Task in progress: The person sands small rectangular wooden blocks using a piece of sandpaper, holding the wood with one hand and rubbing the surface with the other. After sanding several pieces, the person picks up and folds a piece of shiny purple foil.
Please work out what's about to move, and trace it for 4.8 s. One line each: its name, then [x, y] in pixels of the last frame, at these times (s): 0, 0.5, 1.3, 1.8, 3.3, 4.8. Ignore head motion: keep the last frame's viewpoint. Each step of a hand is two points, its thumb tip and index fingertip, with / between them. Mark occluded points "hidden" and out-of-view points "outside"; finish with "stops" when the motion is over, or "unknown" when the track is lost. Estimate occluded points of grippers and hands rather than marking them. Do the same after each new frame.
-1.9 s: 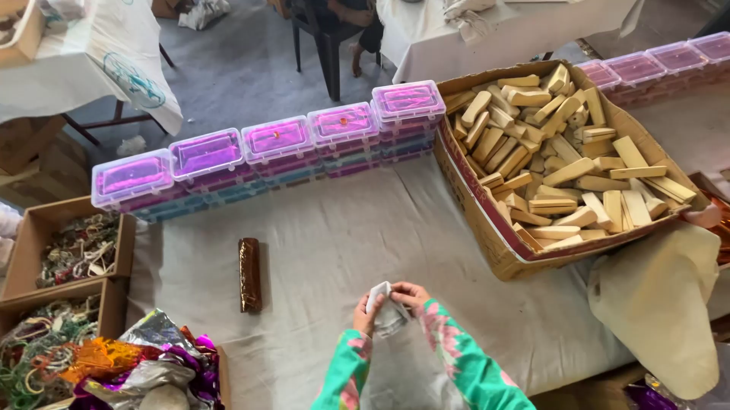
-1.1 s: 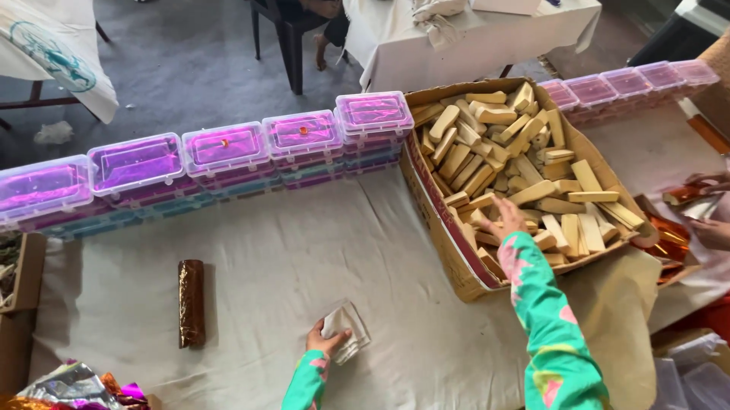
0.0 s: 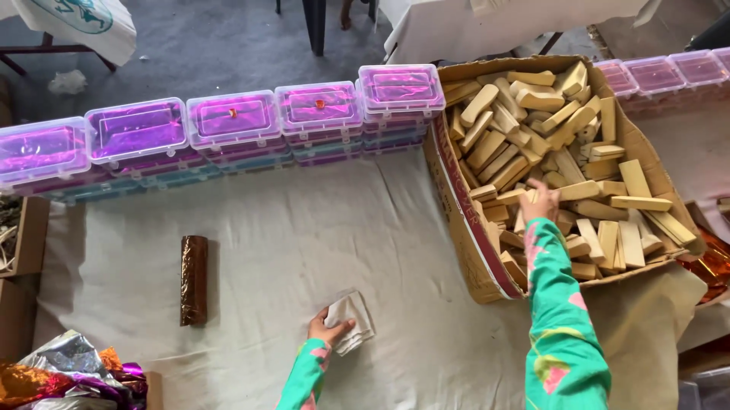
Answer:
folded white sandpaper: [350, 320] [353, 320] [301, 327] [326, 322] [376, 286] [352, 316]
grooved wooden block: hidden [556, 191] [401, 306] [337, 343] [351, 306] [361, 296]
flat wooden block: hidden [526, 173] [361, 287] stops
left hand: [353, 322]/[342, 308] [354, 319]/[344, 306] [303, 328]/[298, 321] [330, 334]/[328, 324] [333, 310]/[343, 312] [345, 307]/[352, 304]
right hand: [524, 194]/[535, 180] [524, 183]/[533, 179] [389, 280]/[397, 266] [337, 340]/[338, 318] [371, 295]/[371, 279] [365, 317]/[349, 308]

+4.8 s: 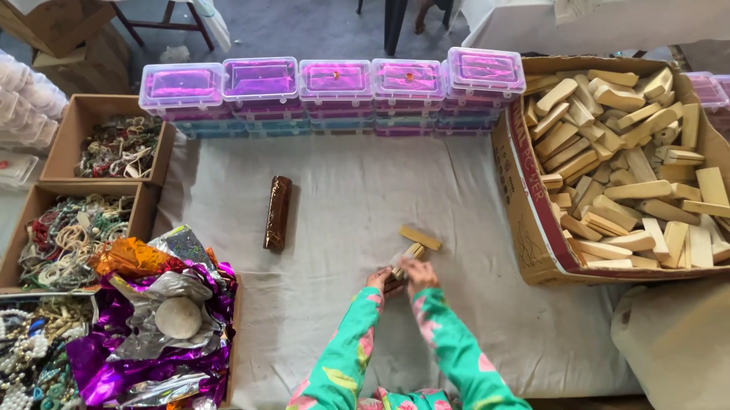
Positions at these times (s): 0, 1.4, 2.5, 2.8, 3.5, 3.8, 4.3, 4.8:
folded white sandpaper: [400, 270] [400, 269] [414, 254] [409, 252] [411, 253] [413, 249] stops
right hand: [412, 274]/[399, 262] [411, 270]/[400, 257] [418, 264]/[408, 249] [416, 265]/[404, 252] [412, 269]/[402, 257] [420, 259]/[408, 247] stops

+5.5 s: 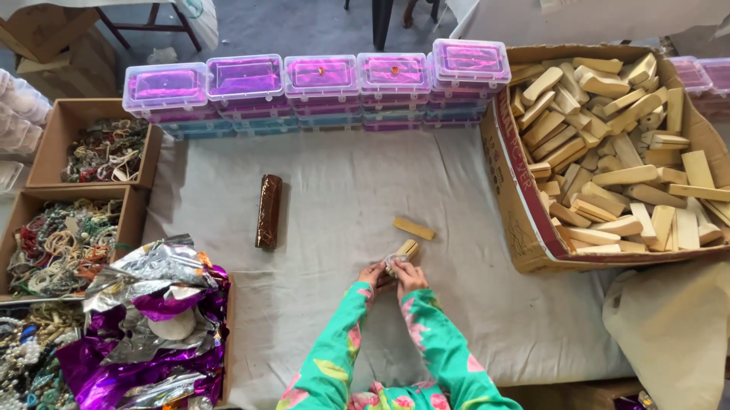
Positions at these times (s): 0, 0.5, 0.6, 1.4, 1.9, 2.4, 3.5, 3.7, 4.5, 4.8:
folded white sandpaper: [394, 264] [395, 268] [395, 268] [394, 265] [393, 267] [396, 266] [391, 268] [409, 249] [384, 274] [416, 250]
left hand: [383, 260]/[391, 263] [384, 260]/[389, 262] [383, 261]/[391, 262] [385, 260]/[391, 262] [386, 261]/[393, 262] [385, 263]/[392, 264] [382, 263]/[390, 263] [385, 263]/[393, 265] [386, 282]/[383, 266] [393, 280]/[385, 267]
right hand: [401, 275]/[391, 260] [402, 277]/[393, 267] [404, 272]/[396, 263] [404, 273]/[393, 261] [404, 275]/[392, 265] [406, 272]/[394, 262] [400, 277]/[388, 267] [415, 261]/[403, 248] [397, 280]/[388, 270] [421, 263]/[411, 247]

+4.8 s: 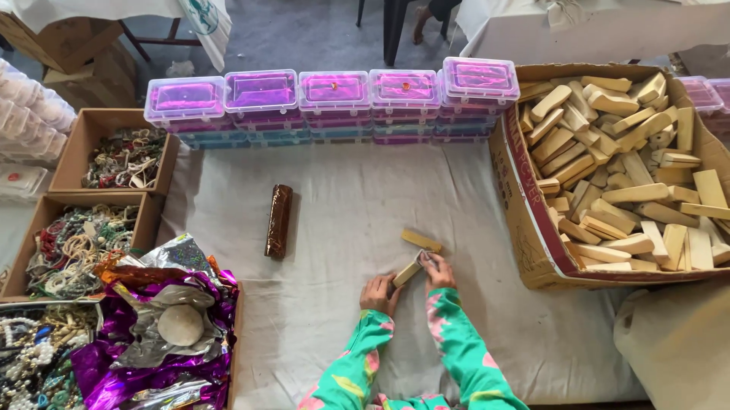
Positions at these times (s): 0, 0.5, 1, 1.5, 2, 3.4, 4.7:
folded white sandpaper: [424, 259] [418, 259] [418, 256] [417, 257] [414, 259] [415, 258] [404, 276]
right hand: [429, 272]/[419, 255] [422, 272]/[412, 259] [423, 270]/[411, 255] [421, 268]/[410, 252] [413, 271]/[405, 256] [417, 270]/[405, 254] [408, 291]/[391, 276]

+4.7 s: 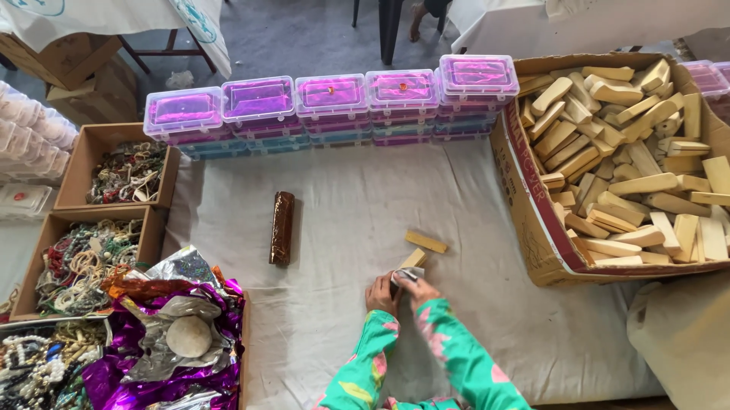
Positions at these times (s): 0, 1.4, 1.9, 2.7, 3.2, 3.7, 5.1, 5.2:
folded white sandpaper: [408, 274] [420, 262] [407, 271] [402, 276] [405, 275] [405, 276] [406, 274] [417, 270]
right hand: [413, 290]/[396, 276] [429, 276]/[416, 259] [416, 285]/[401, 269] [409, 290]/[394, 275] [408, 289]/[395, 274] [414, 292]/[399, 274] [414, 288]/[400, 271] [422, 283]/[405, 267]

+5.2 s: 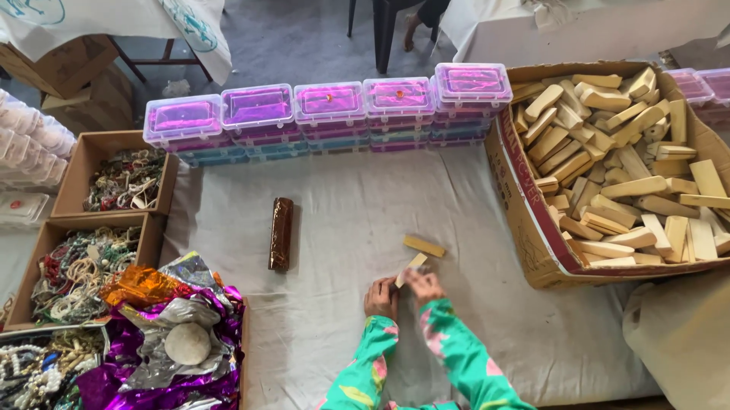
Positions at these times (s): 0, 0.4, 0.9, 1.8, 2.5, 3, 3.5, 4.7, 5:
folded white sandpaper: [415, 274] [420, 270] [402, 279] [426, 266] [408, 285] [407, 282] [418, 280] [414, 287] [435, 277]
right hand: [420, 288]/[403, 272] [426, 282]/[421, 263] [406, 288]/[395, 277] [431, 280]/[416, 265] [417, 293]/[403, 277] [417, 291]/[403, 275] [421, 286]/[406, 275] [422, 273]/[418, 273] [438, 274]/[444, 262]

